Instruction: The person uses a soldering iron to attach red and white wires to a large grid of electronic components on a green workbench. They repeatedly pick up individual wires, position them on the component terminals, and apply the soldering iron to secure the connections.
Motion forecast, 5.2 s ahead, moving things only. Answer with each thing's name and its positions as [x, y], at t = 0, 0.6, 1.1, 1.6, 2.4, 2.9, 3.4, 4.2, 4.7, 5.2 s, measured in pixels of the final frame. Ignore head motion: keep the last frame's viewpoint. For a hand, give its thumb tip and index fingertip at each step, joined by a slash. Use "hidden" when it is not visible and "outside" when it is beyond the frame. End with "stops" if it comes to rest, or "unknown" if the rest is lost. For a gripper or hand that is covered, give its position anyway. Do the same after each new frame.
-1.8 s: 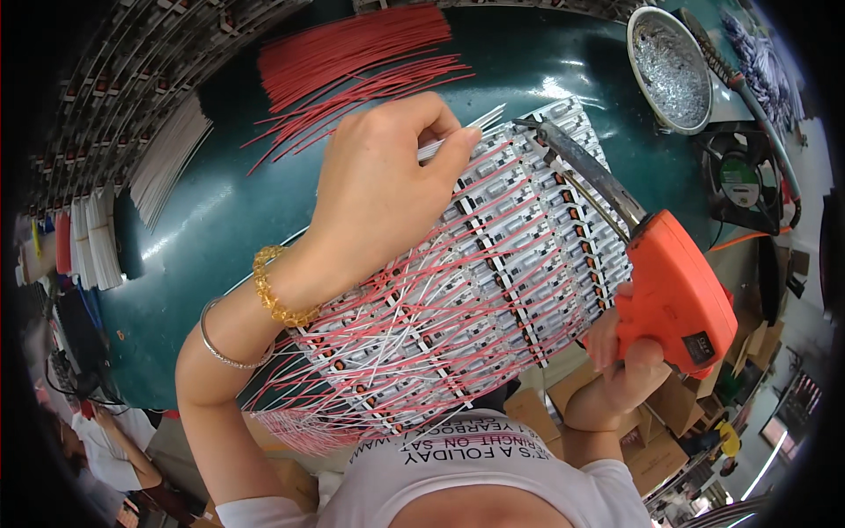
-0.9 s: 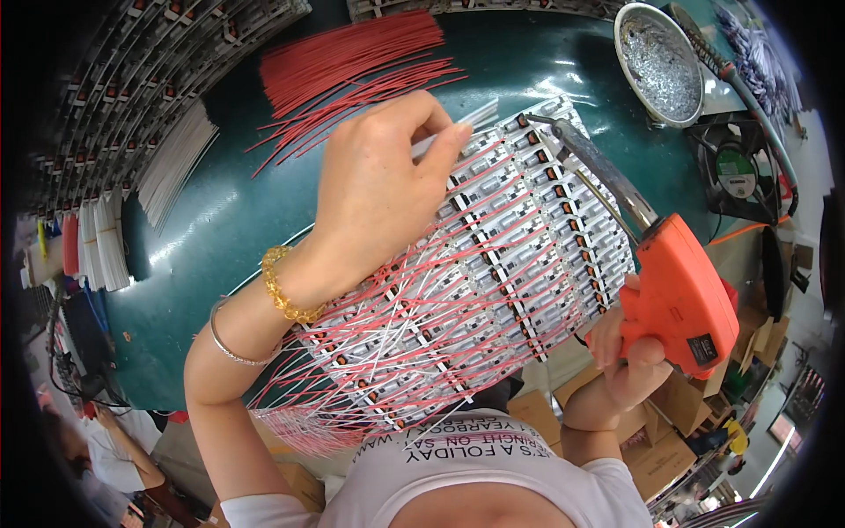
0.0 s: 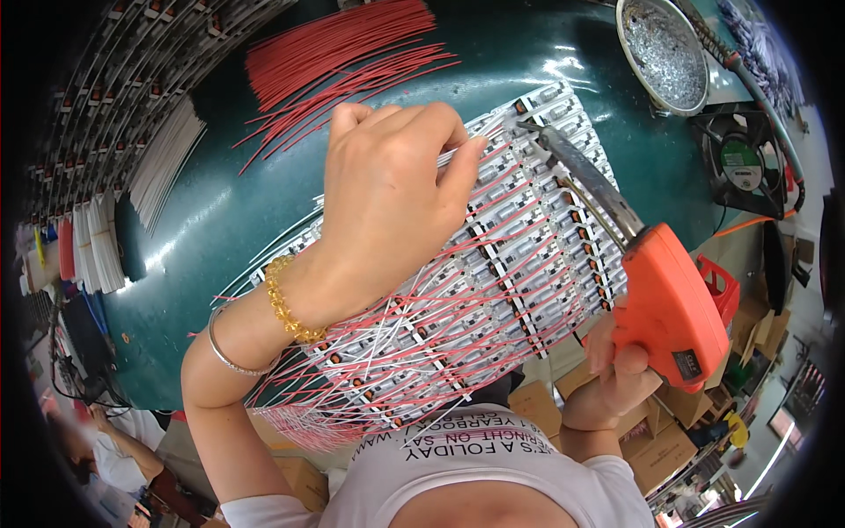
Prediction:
orange soldering gun: [663, 285] [656, 277] [673, 284] [751, 230] [655, 305] [665, 313] [671, 320] [655, 320] [658, 330] [654, 334]
small bunch of white wires: [449, 156] [453, 151] [453, 153] [451, 148] [470, 162] [476, 162] [468, 185] [472, 185] [475, 183] [485, 202]
left hand: [478, 148]/[451, 155] [479, 150]/[449, 156] [479, 149]/[451, 156] [471, 140]/[451, 146] [486, 161]/[466, 168] [487, 161]/[469, 167] [494, 180]/[478, 184] [497, 180]/[479, 184] [497, 180]/[476, 181] [502, 197]/[490, 199]
right hand: [631, 352]/[629, 294] [610, 347]/[624, 278] [639, 357]/[641, 282] [727, 247]/[718, 214] [626, 374]/[608, 296] [635, 375]/[619, 293] [647, 386]/[621, 302] [615, 375]/[619, 307] [630, 387]/[621, 308] [624, 388]/[613, 315]

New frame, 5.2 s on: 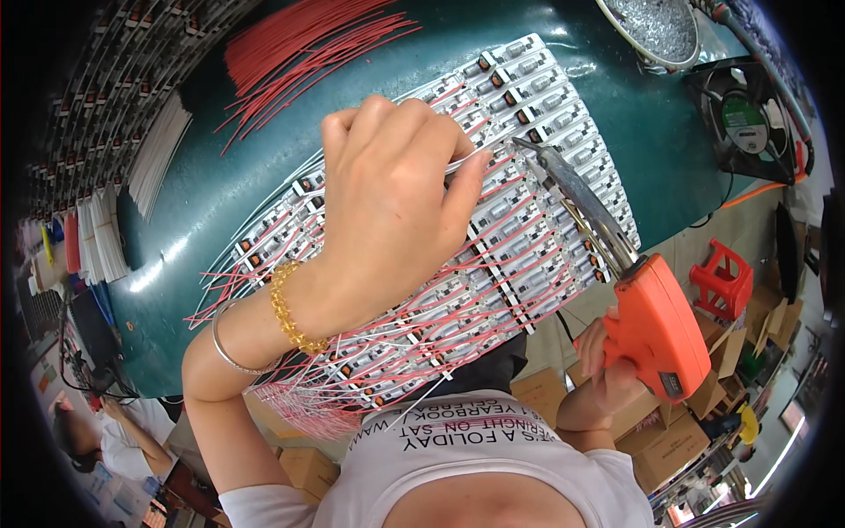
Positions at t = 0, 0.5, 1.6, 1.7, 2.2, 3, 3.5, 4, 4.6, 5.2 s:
orange soldering gun: [656, 312] [670, 321] [721, 333] [718, 336] [663, 326] [664, 333] [658, 344] [658, 349] [667, 357] [662, 362]
small bunch of white wires: [454, 165] [465, 165] hidden hidden [451, 183] [459, 186] [478, 208] [497, 192] [508, 209] [512, 206]
left hand: [474, 159]/[459, 161] [476, 160]/[462, 168] [370, 112]/[356, 105] [407, 138]/[390, 132] [476, 177]/[460, 179] [477, 178]/[465, 182] [493, 203]/[482, 210] [497, 200]/[486, 210] [503, 220]/[492, 233] [503, 219]/[491, 234]
right hand: [621, 372]/[612, 291] [632, 384]/[621, 293] [698, 400]/[678, 309] [694, 401]/[673, 309] [635, 392]/[616, 299] [633, 387]/[617, 309] [624, 404]/[612, 318] [614, 402]/[618, 324] [637, 412]/[626, 329] [625, 414]/[621, 333]

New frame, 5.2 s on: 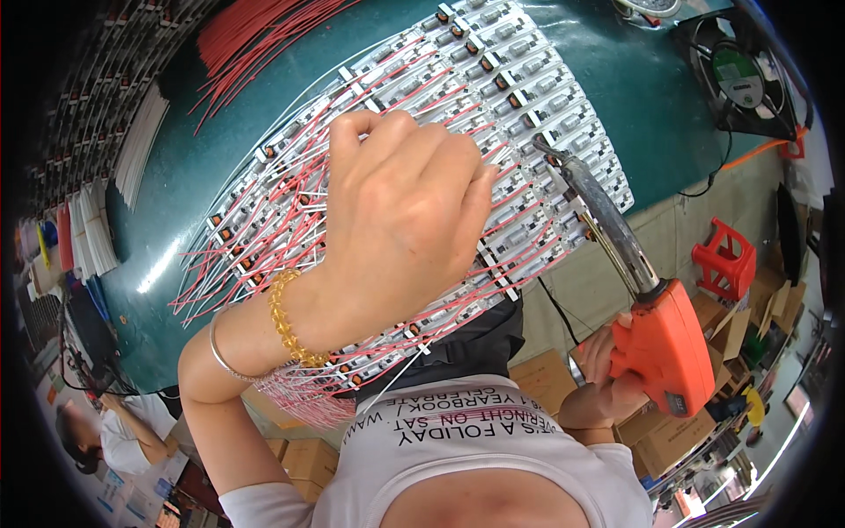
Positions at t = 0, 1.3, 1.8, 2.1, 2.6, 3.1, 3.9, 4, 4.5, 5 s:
orange soldering gun: [668, 333] [667, 335] [649, 343] [663, 346] [675, 302] [668, 320] [657, 346] [656, 347] [648, 339] [659, 350]
small bunch of white wires: [486, 158] [494, 173] [513, 189] hidden hidden hidden hidden hidden hidden hidden
small bunch of white wires: hidden hidden hidden hidden hidden [168, 109] [475, 230] [474, 229] [491, 232] [483, 243]
left hand: [478, 173]/[464, 188] [482, 188]/[476, 191] [489, 207]/[489, 212] [497, 206]/[496, 211] [221, 130]/[206, 115] [159, 128]/[156, 126] [481, 218]/[475, 219] [483, 219]/[478, 220] [493, 220]/[492, 224] [493, 224]/[491, 228]
right hand: [630, 391]/[621, 302] [644, 405]/[629, 304] [614, 397]/[612, 327] [636, 405]/[621, 315] [654, 363]/[633, 284] unknown

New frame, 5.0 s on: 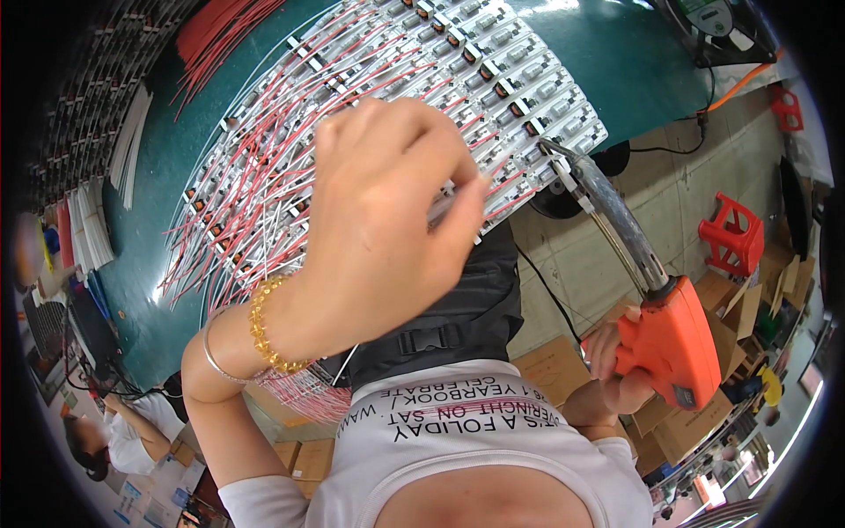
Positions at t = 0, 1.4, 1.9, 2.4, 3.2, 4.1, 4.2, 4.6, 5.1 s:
orange soldering gun: [672, 327] [673, 329] [683, 327] [680, 315] [682, 311] [693, 228] [695, 230] [679, 351] [649, 338]
small bunch of white wires: [446, 201] [494, 169] [455, 158] [422, 226] [434, 216] [494, 267] [493, 256] [476, 171] [479, 170]
left hand: [459, 179]/[453, 182] [471, 173]/[473, 178] [425, 162]/[435, 153] [408, 232]/[412, 216] [393, 231]/[401, 221] [500, 271]/[508, 256] [505, 250]/[504, 241] [486, 182]/[461, 183] [484, 178]/[464, 177]
right hand: [647, 405]/[629, 302] [643, 395]/[630, 298] [653, 390]/[637, 294] [653, 377]/[633, 285] [656, 377]/[632, 280] [562, 251]/[613, 179] [583, 250]/[622, 183] [647, 413]/[636, 309] [617, 401]/[610, 320]

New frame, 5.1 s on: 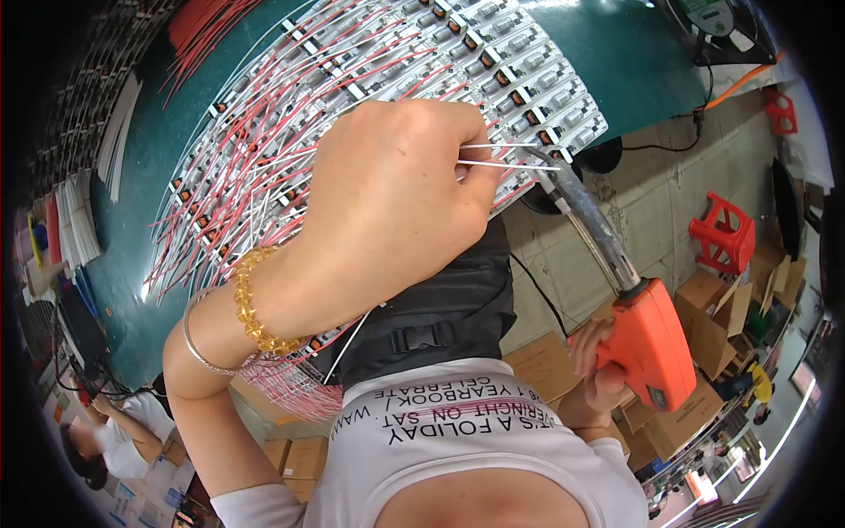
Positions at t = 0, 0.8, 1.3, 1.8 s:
orange soldering gun: [647, 327] [665, 322] [662, 337] [653, 341]
small bunch of white wires: [475, 156] [473, 149] [496, 182] [506, 197]
left hand: [480, 164]/[459, 163] [483, 164]/[456, 162] [490, 186]/[482, 185] [494, 188]/[489, 193]
right hand: [617, 391]/[606, 310] [630, 382]/[615, 282] [632, 396]/[619, 300] [611, 393]/[606, 323]

